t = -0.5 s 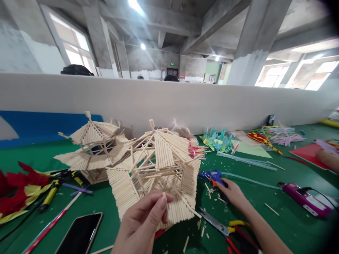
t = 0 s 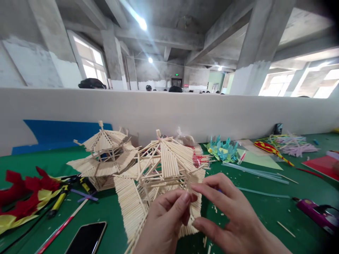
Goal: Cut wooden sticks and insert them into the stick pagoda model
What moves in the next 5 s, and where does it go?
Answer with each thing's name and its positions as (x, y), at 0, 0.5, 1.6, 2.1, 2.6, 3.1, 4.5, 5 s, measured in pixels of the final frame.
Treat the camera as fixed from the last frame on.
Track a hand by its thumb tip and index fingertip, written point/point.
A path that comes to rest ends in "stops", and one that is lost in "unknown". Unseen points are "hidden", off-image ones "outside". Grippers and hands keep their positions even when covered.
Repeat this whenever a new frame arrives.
short wooden stick: (188, 190) (186, 181) (178, 167) stops
left hand: (193, 195)/(196, 200) (184, 186)/(188, 187) (179, 184)/(182, 179) (180, 184)/(182, 178) unknown
right hand: (197, 222)/(191, 190) (188, 191)/(185, 172) (183, 178)/(177, 158) (188, 165)/(187, 166) (185, 172)/(177, 168) (187, 174)/(177, 169) (185, 175)/(179, 170) (193, 176)/(191, 184)

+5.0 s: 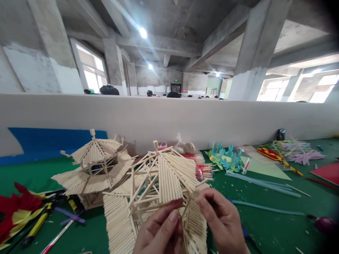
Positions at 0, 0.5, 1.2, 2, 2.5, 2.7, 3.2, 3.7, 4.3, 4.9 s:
right hand: (198, 200)/(196, 209) (190, 206)/(181, 201) (186, 197)/(182, 204) (184, 196)/(179, 199) (184, 194)/(179, 197) (184, 199)/(177, 195) (195, 190)/(193, 183) (187, 179)/(179, 173) (188, 184)/(180, 179) (187, 184)/(180, 179)

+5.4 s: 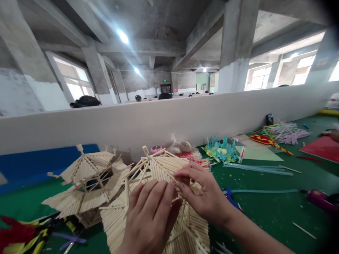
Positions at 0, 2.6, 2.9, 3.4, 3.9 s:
short wooden stick: hidden outside outside outside (209, 223)
left hand: (174, 197)/(174, 187) outside outside unknown
right hand: (182, 185)/(174, 180) outside outside outside (211, 217)/(212, 221)

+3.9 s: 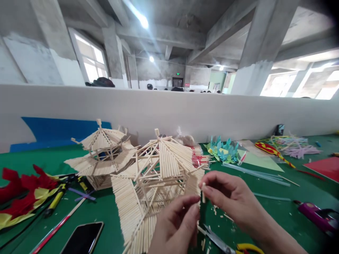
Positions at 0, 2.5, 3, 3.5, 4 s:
short wooden stick: (203, 193) (180, 170) (182, 174) (191, 197) (177, 217)
right hand: (206, 189)/(206, 193) (186, 174)/(180, 168) (187, 176)/(181, 170) (211, 203)/(203, 194) outside

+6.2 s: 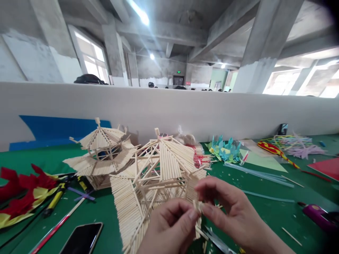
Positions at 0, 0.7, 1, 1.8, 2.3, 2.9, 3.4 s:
short wooden stick: (201, 207) (193, 202) (196, 199) (195, 199) (198, 207) (189, 185) (185, 176)
right hand: (200, 209)/(197, 199) (199, 200)/(198, 202) (201, 199)/(200, 202) (201, 198)/(203, 203) (202, 204)/(203, 208) (195, 197)/(188, 180) (188, 185)/(183, 169)

